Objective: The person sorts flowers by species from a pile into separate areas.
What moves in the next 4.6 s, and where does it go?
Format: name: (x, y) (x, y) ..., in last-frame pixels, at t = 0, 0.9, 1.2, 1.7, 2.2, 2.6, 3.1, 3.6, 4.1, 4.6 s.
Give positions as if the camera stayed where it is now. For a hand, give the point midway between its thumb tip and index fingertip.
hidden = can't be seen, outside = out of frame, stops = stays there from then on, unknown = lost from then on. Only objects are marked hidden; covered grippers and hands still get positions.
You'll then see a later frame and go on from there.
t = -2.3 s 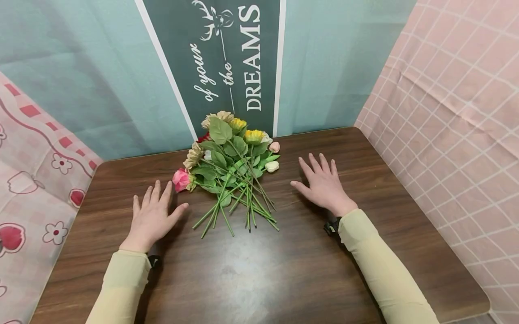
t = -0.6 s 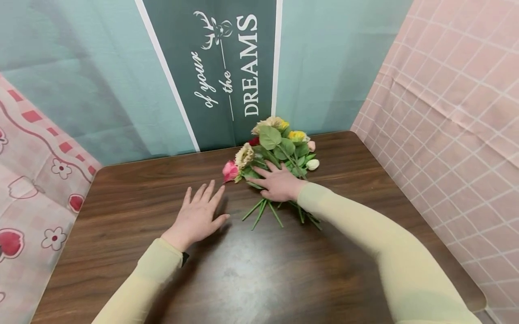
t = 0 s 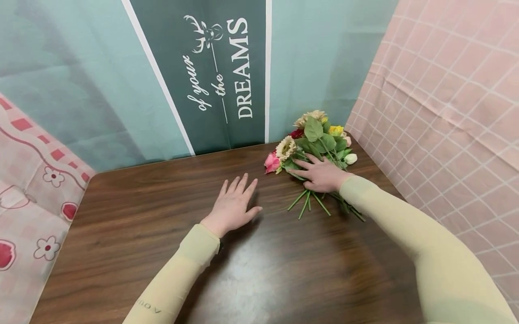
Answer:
beige sunflower: (318, 136) (330, 132) (330, 132) (330, 131) (320, 126) (257, 140) (235, 153) (233, 155) (163, 176) (116, 194)
yellow sunflower: (324, 122) (331, 133) stops
red sunflower: (298, 135) (312, 131) stops
yellow sunflower: (336, 137) (347, 136) stops
beige sunflower: (288, 150) (299, 146) stops
right hand: (302, 177) (320, 171) (359, 156) (358, 172) (336, 163) (274, 181) (250, 197) (247, 213) (244, 200) (243, 199)

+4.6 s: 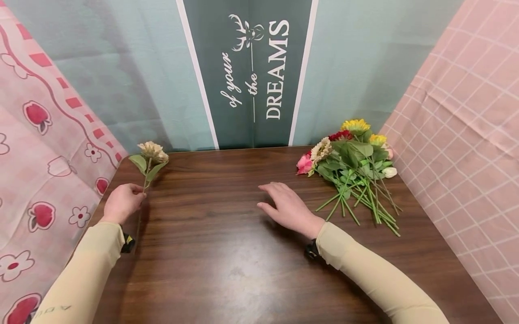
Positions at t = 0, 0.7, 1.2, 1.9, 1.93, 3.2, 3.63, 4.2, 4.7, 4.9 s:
yellow sunflower: (359, 142) (359, 142) (359, 142) (359, 142) (359, 142) (374, 139) (323, 140) (259, 151) (258, 153) (247, 155)
left hand: (144, 193) (140, 188) (214, 180) (315, 219) (317, 220) (319, 219) (295, 185) (274, 174) (268, 177) (252, 178)
right hand: (263, 197) (272, 198) (317, 180) (395, 175) (394, 176) (396, 172) (338, 178) (274, 196) (264, 209) (261, 207)

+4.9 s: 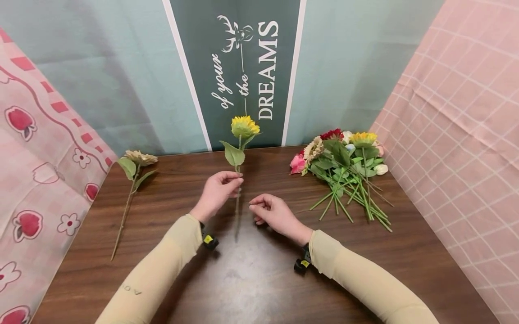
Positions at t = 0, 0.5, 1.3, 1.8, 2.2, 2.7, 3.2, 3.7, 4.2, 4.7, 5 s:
yellow sunflower: (239, 157) (148, 165) (146, 175) (149, 170) stops
red sunflower: (339, 148) (339, 148) (339, 148) (339, 148) (339, 148) (339, 148) (341, 149) (343, 149) (342, 140) (281, 148) (254, 156)
left hand: (245, 179) (144, 186) (141, 198) (206, 184) (263, 199) (308, 219) (327, 230) (324, 228) (310, 214) (279, 176) (265, 174)
right hand: (255, 208) (249, 203) (249, 200) (299, 179) (360, 168) (382, 181) (382, 190) (385, 187) (371, 178) (292, 193) (266, 201)

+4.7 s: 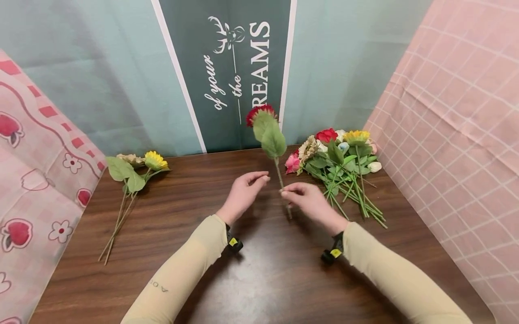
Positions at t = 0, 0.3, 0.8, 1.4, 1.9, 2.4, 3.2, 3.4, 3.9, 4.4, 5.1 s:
red sunflower: (273, 148) (248, 157) (246, 159) (183, 168) (132, 173) (134, 176) stops
left hand: (274, 176) (259, 174) (255, 179) (184, 186) (131, 199) (133, 198) (234, 201) (260, 211) (311, 227) (326, 236) (320, 232)
right hand: (287, 193) (261, 201) (254, 214) (249, 207) (224, 204) (231, 206) (298, 178) (330, 172) (375, 169) (371, 175) (373, 174)

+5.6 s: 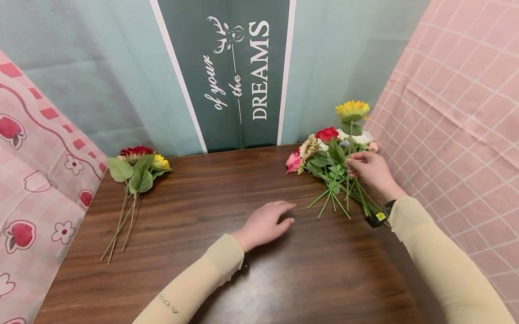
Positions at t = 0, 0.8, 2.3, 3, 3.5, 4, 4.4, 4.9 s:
yellow sunflower: (351, 138) (283, 147) (157, 171) (161, 176) (155, 172) stops
left hand: (301, 213) (287, 206) (146, 206) (155, 207) (219, 197) (288, 206) (322, 219) (331, 226)
right hand: (354, 159) (285, 168) (223, 204) (224, 208) (281, 176) (369, 166) (382, 178) (369, 180)

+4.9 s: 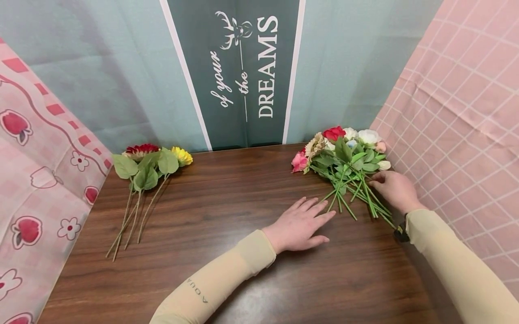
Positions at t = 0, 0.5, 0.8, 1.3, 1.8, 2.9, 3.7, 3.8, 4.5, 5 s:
beige sunflower: (318, 148) (320, 148) (318, 152) (282, 152) (258, 164) (166, 167) (158, 174) stops
left hand: (339, 228) (330, 222) (313, 207) (284, 175) (267, 178) (168, 184) (159, 196) (161, 196) (206, 186) (274, 209)
right hand: (378, 181) (379, 179) (369, 181) (297, 196) (263, 211) (229, 204) (221, 208) (222, 209) (258, 188) (332, 166)

